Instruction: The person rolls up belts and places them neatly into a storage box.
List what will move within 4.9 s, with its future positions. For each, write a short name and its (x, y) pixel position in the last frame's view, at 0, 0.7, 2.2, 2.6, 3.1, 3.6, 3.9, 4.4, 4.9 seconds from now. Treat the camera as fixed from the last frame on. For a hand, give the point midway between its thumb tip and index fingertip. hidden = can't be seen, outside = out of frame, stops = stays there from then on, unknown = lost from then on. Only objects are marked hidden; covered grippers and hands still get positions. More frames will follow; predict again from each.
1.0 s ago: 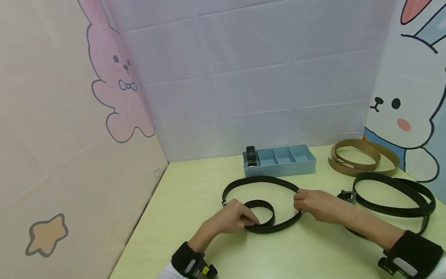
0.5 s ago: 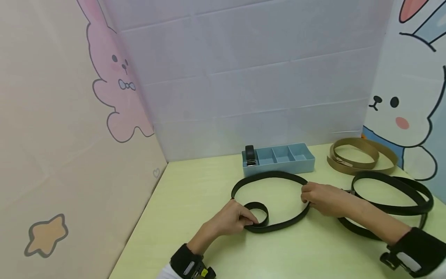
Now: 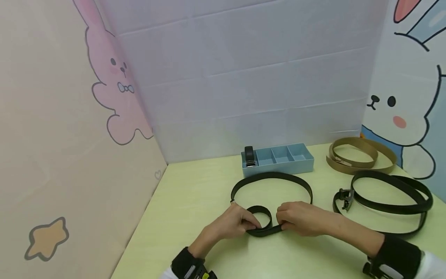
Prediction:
black leather belt: (269, 213) (271, 215) (262, 202) (259, 202) (256, 206) (256, 210) (261, 211) (268, 215) (265, 215)
left hand: (257, 227) (263, 238) (268, 220) (267, 220) (248, 228) (275, 248) (291, 245) (265, 217) (261, 217)
right hand: (282, 229) (296, 204) (277, 211) (272, 220) (272, 220) (270, 217) (270, 217) (269, 216) (267, 230)

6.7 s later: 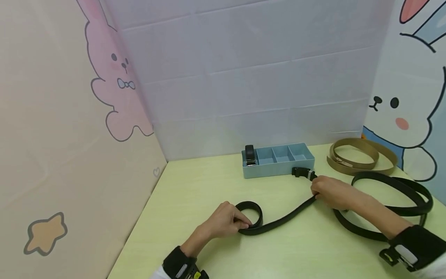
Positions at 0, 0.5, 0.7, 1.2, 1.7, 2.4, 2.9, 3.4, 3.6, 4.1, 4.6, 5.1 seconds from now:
black leather belt: (268, 221) (268, 221) (271, 220) (266, 215) (262, 214) (264, 214) (265, 213) (264, 208) (263, 209) stops
left hand: (249, 225) (254, 230) (258, 232) (265, 233) (264, 233) (265, 234) (267, 236) (269, 231) (268, 229) (267, 228) (247, 207) (235, 222)
right hand: (315, 198) (309, 193) (300, 191) (266, 194) (276, 243) (282, 228) (285, 222) (281, 212) (279, 211) (274, 230) (276, 230) (277, 222)

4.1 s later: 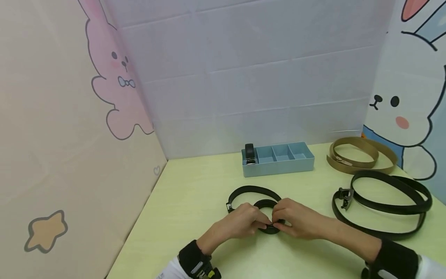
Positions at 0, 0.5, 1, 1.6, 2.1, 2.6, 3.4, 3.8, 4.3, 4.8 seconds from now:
black leather belt: (261, 207) (262, 208) (259, 207) (263, 215) (266, 214) (264, 212) stops
left hand: (267, 226) (247, 205) (235, 220) (267, 237) (266, 216) (263, 217) (259, 219) (259, 219) (259, 225) (253, 217)
right hand: (273, 228) (275, 228) (276, 220) (271, 217) (270, 216) (263, 228) (277, 230) (281, 220) (277, 211) (273, 221)

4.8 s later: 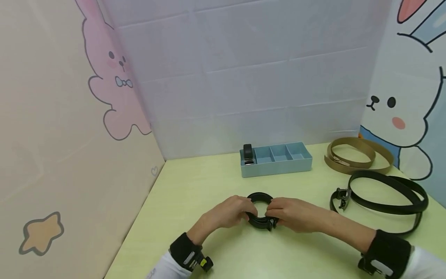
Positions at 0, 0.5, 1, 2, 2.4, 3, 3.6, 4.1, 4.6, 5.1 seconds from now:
black leather belt: (261, 211) (266, 203) (271, 186) (267, 146) (265, 145) (264, 150) stops
black leather belt with metal buckle: (380, 202) (380, 202) (380, 202) (380, 202) (380, 202) (380, 202) (380, 202) (380, 202) (377, 204) (347, 208)
left hand: (252, 218) (255, 196) (270, 188) (266, 148) (264, 150) (260, 154) (261, 160) (306, 191) (346, 226) (302, 222)
right hand: (271, 221) (270, 213) (274, 188) (269, 147) (267, 148) (265, 158) (267, 164) (317, 178) (380, 213) (345, 219)

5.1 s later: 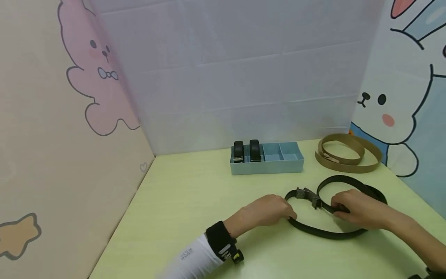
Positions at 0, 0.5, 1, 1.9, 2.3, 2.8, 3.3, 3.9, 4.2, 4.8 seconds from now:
black leather belt with metal buckle: (334, 208) (282, 212) (270, 211) (257, 211) (245, 206) (240, 205) (247, 217) (233, 216) (233, 218) (227, 211)
left hand: (291, 219) (229, 216) (214, 207) (205, 196) (205, 192) (259, 232) (227, 233) (195, 210) (199, 208) (278, 238)
right hand: (333, 216) (281, 217) (287, 204) (289, 217) (273, 216) (268, 215) (281, 221) (292, 227) (288, 228) (285, 227)

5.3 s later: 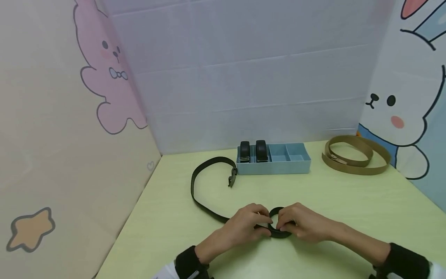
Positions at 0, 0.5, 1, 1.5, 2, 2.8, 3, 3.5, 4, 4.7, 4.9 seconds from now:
black leather belt with metal buckle: (230, 208) (230, 208) (225, 205) (225, 205) (249, 206) (276, 199) (275, 200) (275, 203) (271, 204) (267, 205) (267, 205)
left hand: (271, 230) (269, 234) (256, 239) (253, 241) (250, 233) (264, 211) (265, 211) (265, 211) (265, 214) (268, 216) (269, 217)
right hand: (277, 232) (275, 220) (237, 178) (237, 188) (293, 205) (290, 233) (267, 234) (316, 227) (279, 234) (275, 216) (274, 217)

